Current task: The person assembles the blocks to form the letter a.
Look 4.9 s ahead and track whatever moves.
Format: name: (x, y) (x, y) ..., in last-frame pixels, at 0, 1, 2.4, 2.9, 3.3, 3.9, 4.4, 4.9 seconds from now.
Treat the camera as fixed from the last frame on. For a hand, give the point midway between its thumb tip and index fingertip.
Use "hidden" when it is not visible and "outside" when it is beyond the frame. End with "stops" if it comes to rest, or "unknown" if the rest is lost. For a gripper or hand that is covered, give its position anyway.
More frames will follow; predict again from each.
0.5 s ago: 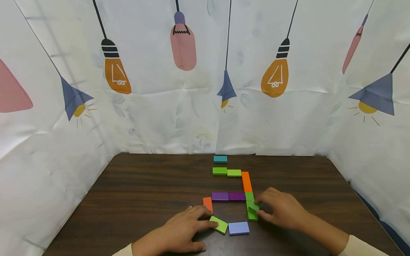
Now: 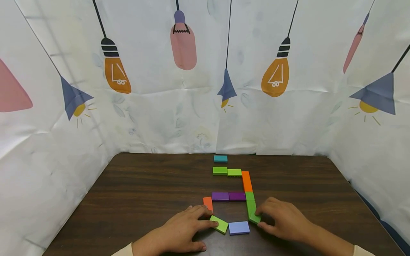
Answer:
teal rectangular block: (221, 159) (221, 159) (221, 159) (221, 159) (221, 159) (221, 159) (232, 159) (245, 160)
right hand: (251, 224) (253, 235) (238, 177) (228, 166) (222, 165) (219, 163) (230, 162) (245, 164)

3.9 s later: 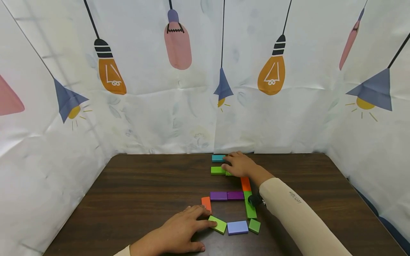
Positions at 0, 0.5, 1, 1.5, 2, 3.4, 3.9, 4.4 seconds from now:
teal rectangular block: (218, 159) (229, 158) (243, 160) (252, 164) (260, 169) (271, 210) (272, 226) (270, 232)
right hand: (216, 163) (228, 161) (243, 163) (252, 168) (255, 171) (266, 215) (268, 232) (266, 238)

